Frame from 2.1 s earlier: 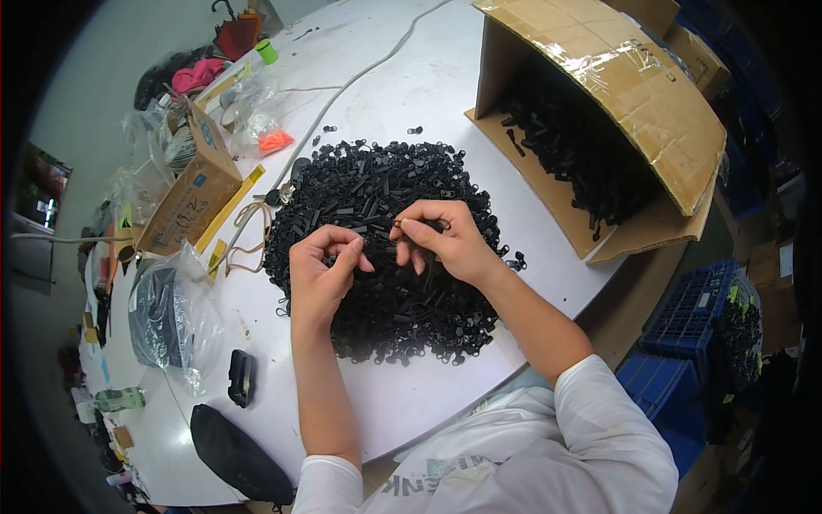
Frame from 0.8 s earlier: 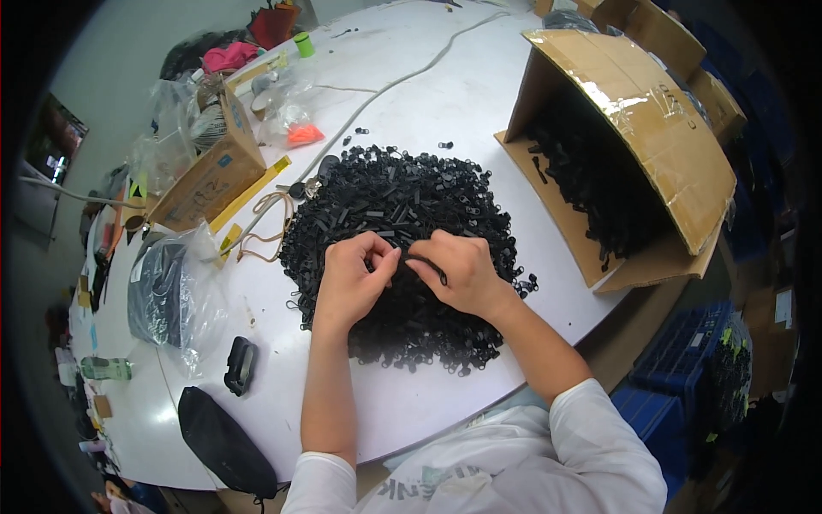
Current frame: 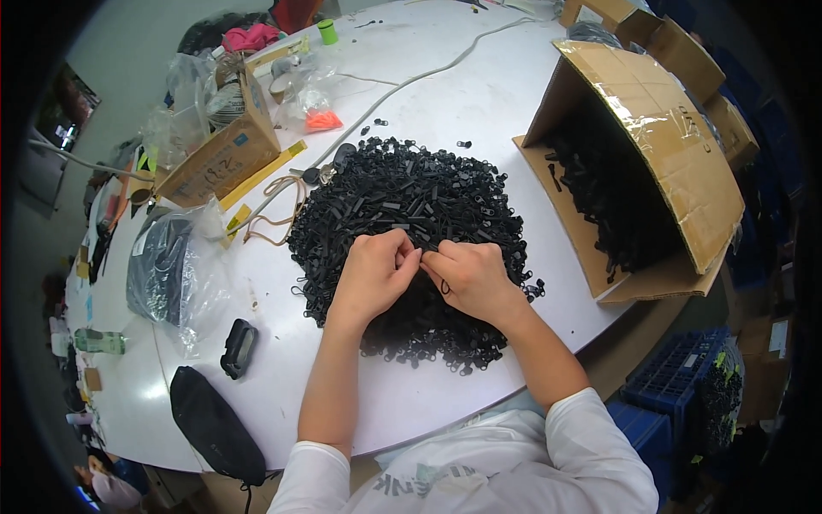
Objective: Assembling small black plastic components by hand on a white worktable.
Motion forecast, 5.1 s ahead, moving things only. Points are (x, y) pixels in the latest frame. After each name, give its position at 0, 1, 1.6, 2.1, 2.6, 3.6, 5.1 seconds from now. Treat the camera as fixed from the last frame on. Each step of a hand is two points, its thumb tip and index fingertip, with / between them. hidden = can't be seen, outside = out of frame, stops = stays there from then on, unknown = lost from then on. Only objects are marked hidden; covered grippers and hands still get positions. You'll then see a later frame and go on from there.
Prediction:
bunch of black corded zipper pulls: (443, 283) (450, 271) (461, 269) (447, 272) (454, 262) (458, 285) (493, 251)
left hand: (418, 253)/(405, 259) (420, 243)/(413, 261) (436, 243)/(442, 238) (416, 266)/(424, 253) (430, 258)/(434, 244) (430, 261)/(423, 260) (401, 246)/(413, 218)
right hand: (431, 266)/(437, 267) (427, 261)/(436, 252) (434, 265)/(443, 259) (429, 266)/(435, 260) (441, 258)/(444, 252) (434, 276)/(438, 271) (483, 211)/(465, 222)

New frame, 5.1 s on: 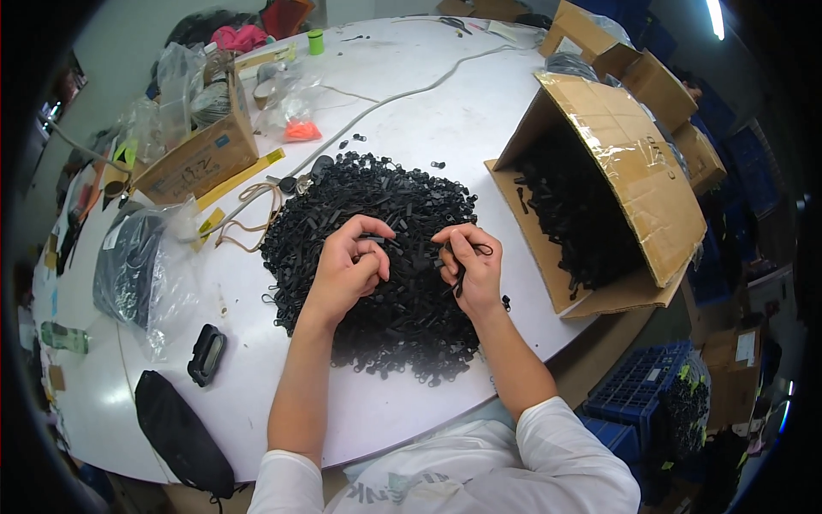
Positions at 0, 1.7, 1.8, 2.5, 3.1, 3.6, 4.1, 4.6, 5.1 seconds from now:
handful of black zipper sliders: hidden hidden hidden hidden hidden hidden hidden (183, 293) (326, 248)
left hand: (377, 257)/(390, 231) (219, 356)/(207, 357) (217, 353)/(207, 356) (193, 341)/(193, 356) (142, 287)/(151, 322) (147, 246)/(159, 300) (162, 278)/(182, 334) (143, 284)/(175, 232) (316, 229)/(324, 204)
right hand: (456, 228)/(438, 237) (451, 234)/(437, 242) (451, 234)/(437, 242) (454, 236)/(440, 244) (479, 236)/(464, 247) (464, 244)/(450, 252) (461, 243)/(447, 251) (457, 250)/(447, 245) (457, 252)/(450, 248)

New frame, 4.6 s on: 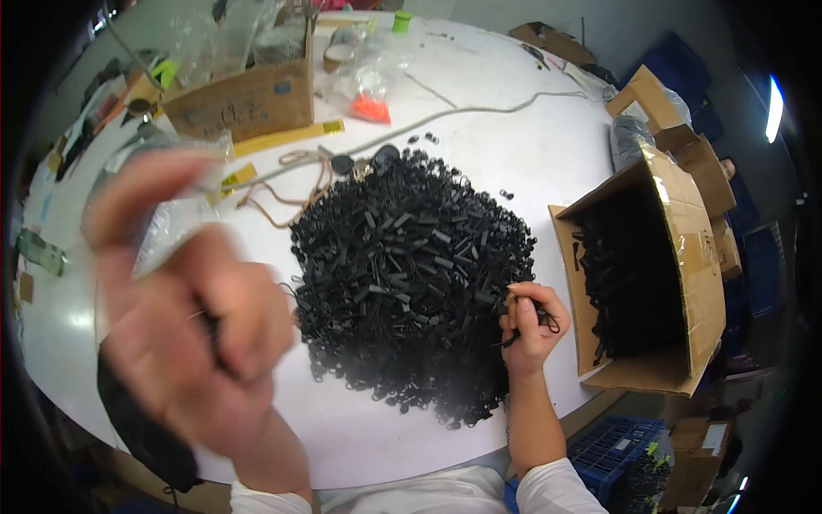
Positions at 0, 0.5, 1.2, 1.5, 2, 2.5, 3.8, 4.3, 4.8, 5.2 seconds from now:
black corded zipper pull: hidden hidden (553, 205) (551, 210) (548, 219) (539, 193) hidden hidden (459, 248) (440, 246)
bunch of black corded zipper pulls: (529, 320) (527, 316) (550, 259) (545, 276) (557, 248) (522, 245) hidden (461, 261) (499, 253) (487, 261)
handful of black zipper sliders: (208, 328) (391, 262) (373, 261) (364, 262) (382, 269) (382, 274) hidden hidden hidden (401, 268)
left hand: (118, 300)/(208, 188) (387, 235)/(403, 207) (389, 222)/(407, 183) (374, 211)/(413, 197) (396, 257)/(417, 212) (397, 237)/(419, 224) (455, 254)/(431, 220) (443, 236)/(436, 211) (453, 265)/(439, 249) (430, 280)/(422, 270)
right hand: (526, 299)/(516, 292) (520, 300)/(515, 293) (549, 212)/(540, 176) (545, 223)/(522, 201) (523, 246)/(523, 176) (530, 197)/(507, 234) (422, 281)/(421, 254) (426, 270)/(423, 263) (459, 251)/(471, 258) (450, 257)/(445, 256)

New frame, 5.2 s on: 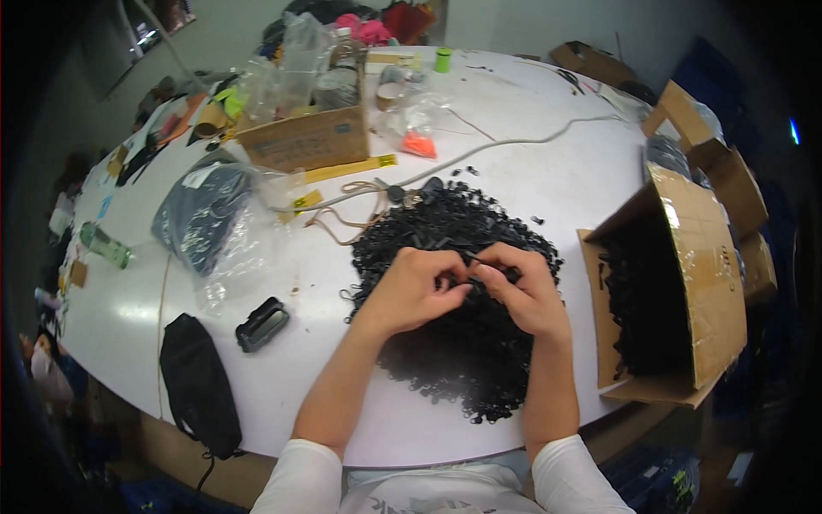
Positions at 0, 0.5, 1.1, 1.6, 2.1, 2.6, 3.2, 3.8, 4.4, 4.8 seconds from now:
black corded zipper pull: (473, 262) (451, 264) (450, 258) (443, 266) (436, 274) (456, 263) (456, 270) (460, 270) (458, 278) (441, 278)
bunch of black corded zipper pulls: (509, 275) (494, 281) (461, 303) (470, 293) (466, 301) (484, 293) (486, 290) (477, 286) (482, 287) (480, 294)
handful of black zipper sliders: (443, 279) (407, 259) (416, 263) (423, 272) (410, 259) (421, 267) hidden hidden (430, 282) (419, 272)
left hand: (465, 289)/(459, 281) (449, 260)/(446, 257) (453, 255)/(449, 259) (462, 254)/(459, 258) (442, 243)/(436, 257) (458, 263)/(465, 258) (448, 272)/(456, 260) (458, 274)/(463, 259) (475, 286)/(469, 279) (448, 260)/(447, 259)
right hand: (479, 270)/(477, 271) (468, 271)/(462, 266) (458, 275)/(463, 280) (460, 267)/(465, 256) (448, 294)/(457, 285) (451, 294)/(462, 284) (463, 281)/(468, 272) (466, 278)/(477, 275) (459, 285)/(478, 280) (458, 291)/(470, 291)

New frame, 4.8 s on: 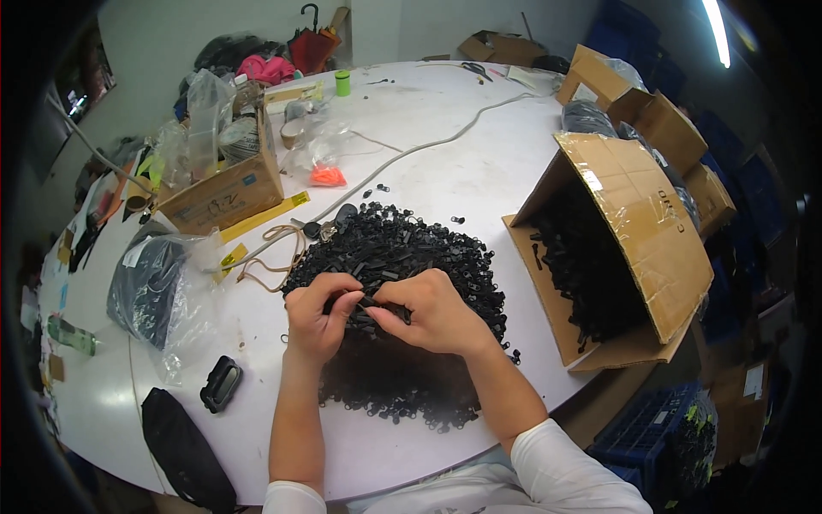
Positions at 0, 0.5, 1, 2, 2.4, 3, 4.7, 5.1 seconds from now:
black corded zipper pull: (369, 301) (393, 296) (515, 240) (502, 258) stops
bunch of black corded zipper pulls: (396, 311) (441, 293) (550, 246) hidden hidden hidden (386, 287) (383, 292)
handful of black zipper sliders: (329, 306) (331, 307) hidden hidden hidden hidden (308, 288) (313, 290)
left hand: (354, 287)/(351, 287) (360, 294)/(357, 302) (361, 289)/(372, 282) (297, 281)/(300, 264) (307, 265)/(322, 254) (325, 271)/(332, 248) (336, 269)/(332, 289) (345, 277)/(336, 285)
right hand: (373, 314)/(386, 310) (413, 306)/(414, 297) (569, 230)/(557, 223) (523, 233)/(525, 227) (518, 234)/(523, 227) (542, 244)/(552, 233) (374, 292)/(386, 281) (363, 293)/(377, 292)

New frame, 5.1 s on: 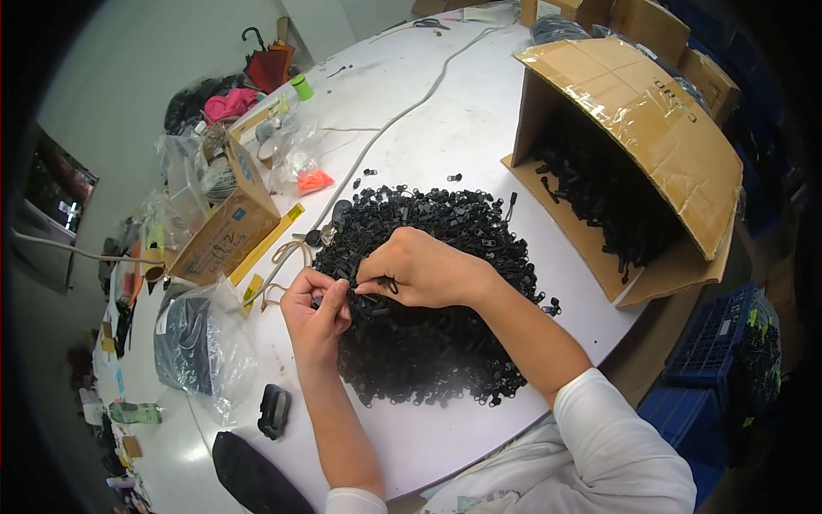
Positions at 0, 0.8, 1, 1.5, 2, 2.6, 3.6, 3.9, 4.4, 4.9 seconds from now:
bunch of black corded zipper pulls: (385, 283) (385, 296) (371, 301) (367, 303) (366, 302) (362, 292) (367, 287) (363, 283) (370, 281) (354, 312)
handful of black zipper sliders: (316, 303) (319, 328) (311, 331) (310, 323) (309, 315) (302, 315) (290, 315) (302, 311) hidden hidden
left hand: (343, 280)/(338, 290) (349, 319)/(339, 315) (335, 309)/(329, 311) (343, 292)/(353, 305) (320, 287)/(322, 292) (331, 275)/(335, 268) (297, 278)/(307, 275) (310, 276)/(316, 272) (287, 279)/(307, 284) (316, 283)/(326, 279)
right hand: (364, 291)/(379, 285) (359, 330)/(366, 336) (343, 334)/(354, 340) (353, 307)/(366, 289) (352, 306)/(361, 292) (348, 300)/(338, 279) (345, 297)/(349, 289) (348, 285)/(340, 276) (360, 283)/(337, 279) (334, 346)/(329, 302)

